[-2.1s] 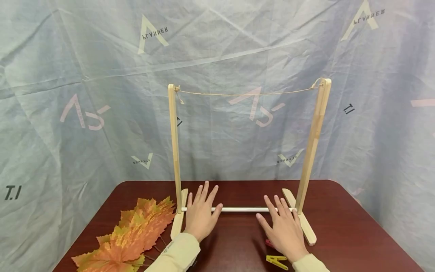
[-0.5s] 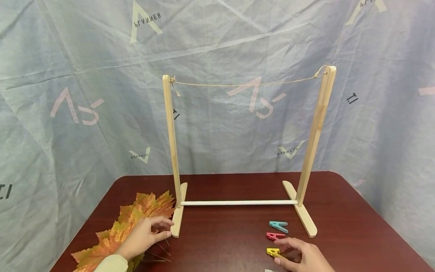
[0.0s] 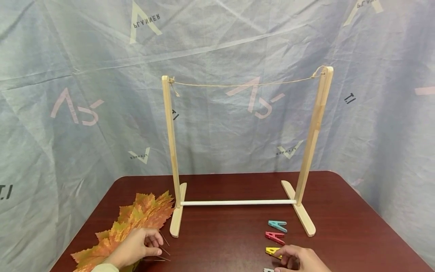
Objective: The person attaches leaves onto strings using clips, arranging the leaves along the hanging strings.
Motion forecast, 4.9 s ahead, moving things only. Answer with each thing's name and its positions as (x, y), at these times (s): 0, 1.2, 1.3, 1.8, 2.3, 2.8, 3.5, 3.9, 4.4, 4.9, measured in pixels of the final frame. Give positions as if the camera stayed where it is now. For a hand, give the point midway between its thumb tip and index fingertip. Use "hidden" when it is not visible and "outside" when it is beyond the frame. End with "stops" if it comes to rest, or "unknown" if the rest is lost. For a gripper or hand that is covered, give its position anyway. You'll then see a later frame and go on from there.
orange maple leaf: (95, 257) (97, 259) (96, 259) (91, 254) (132, 255) (156, 250) (184, 221) (196, 195) (202, 169) (206, 146)
pale gray clothespin: (269, 270) (271, 268) (271, 268) (273, 259) (270, 233) (271, 217) (260, 191) (253, 164) (238, 126) (226, 95)
left hand: (171, 248) (159, 259) (159, 258) (162, 251) (175, 228) (190, 210) (207, 181) (215, 158) (217, 131) (216, 109)

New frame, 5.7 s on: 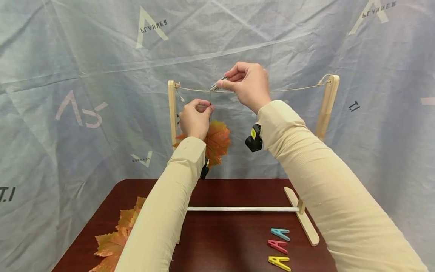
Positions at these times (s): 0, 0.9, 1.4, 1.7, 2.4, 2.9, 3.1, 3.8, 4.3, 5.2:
orange maple leaf: hidden (213, 137) (212, 147) (210, 150) (206, 149) stops

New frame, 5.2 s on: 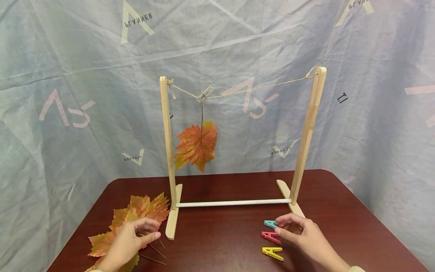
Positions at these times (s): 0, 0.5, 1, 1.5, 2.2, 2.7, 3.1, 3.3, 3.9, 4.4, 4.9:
orange maple leaf: (105, 246) (105, 246) (105, 246) (105, 246) (105, 246) (105, 246) (112, 248) (111, 248) (102, 255) (101, 256) (108, 254)
yellow clothespin: (273, 252) (273, 252) (273, 252) (273, 252) (273, 252) (271, 253) (271, 252) (271, 250) (271, 246) (272, 243) (270, 239)
left hand: (170, 229) (168, 241) (166, 251) (165, 257) (163, 260) (164, 262) (164, 261) (164, 259) (167, 257) (171, 252) (176, 245)
right hand: (282, 224) (282, 236) (283, 245) (281, 250) (281, 253) (282, 253) (282, 252) (281, 251) (281, 248) (281, 244) (279, 239)

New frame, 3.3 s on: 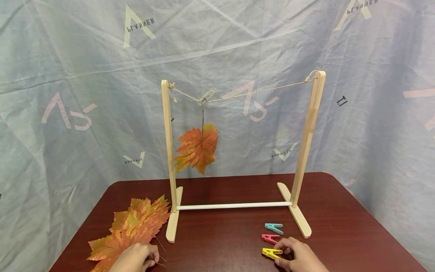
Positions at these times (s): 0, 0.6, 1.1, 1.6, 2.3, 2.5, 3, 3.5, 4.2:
orange maple leaf: (111, 251) (103, 257) (102, 258) (109, 257) (142, 261) (148, 260) (159, 258) (169, 254) (182, 245)
yellow clothespin: (272, 253) (272, 249) (273, 246) (270, 241) (267, 235) (266, 233) (265, 226) (266, 220) (264, 212)
left hand: (164, 262) (167, 260) (171, 255) (177, 248) (188, 240) (191, 238) (199, 233) (206, 225) (217, 215)
right hand: (282, 254) (281, 251) (281, 247) (280, 242) (275, 232) (274, 230) (274, 223) (274, 216) (272, 208)

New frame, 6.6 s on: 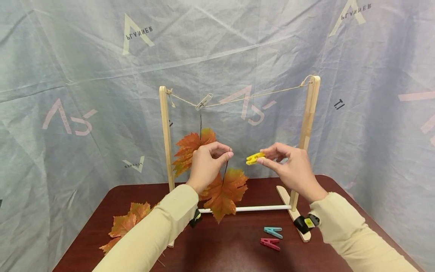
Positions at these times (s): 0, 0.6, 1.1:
orange maple leaf: (223, 193) (226, 173) (230, 160)
yellow clothespin: (256, 158) (246, 128) (241, 104)
left hand: (241, 153) (240, 132) (239, 120)
right hand: (267, 157) (258, 127) (254, 104)

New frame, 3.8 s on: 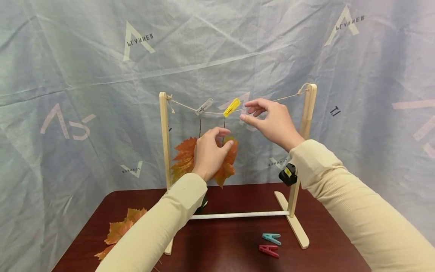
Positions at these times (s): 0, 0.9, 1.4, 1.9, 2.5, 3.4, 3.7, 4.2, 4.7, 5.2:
left hand: (240, 137) (233, 175) (221, 189) (199, 204) (184, 224) (171, 244) (168, 252) (165, 260) (164, 263) (162, 265)
right hand: (250, 113) (249, 165) (254, 183) (269, 200) (279, 219) (279, 238) (278, 242) (277, 246) stops

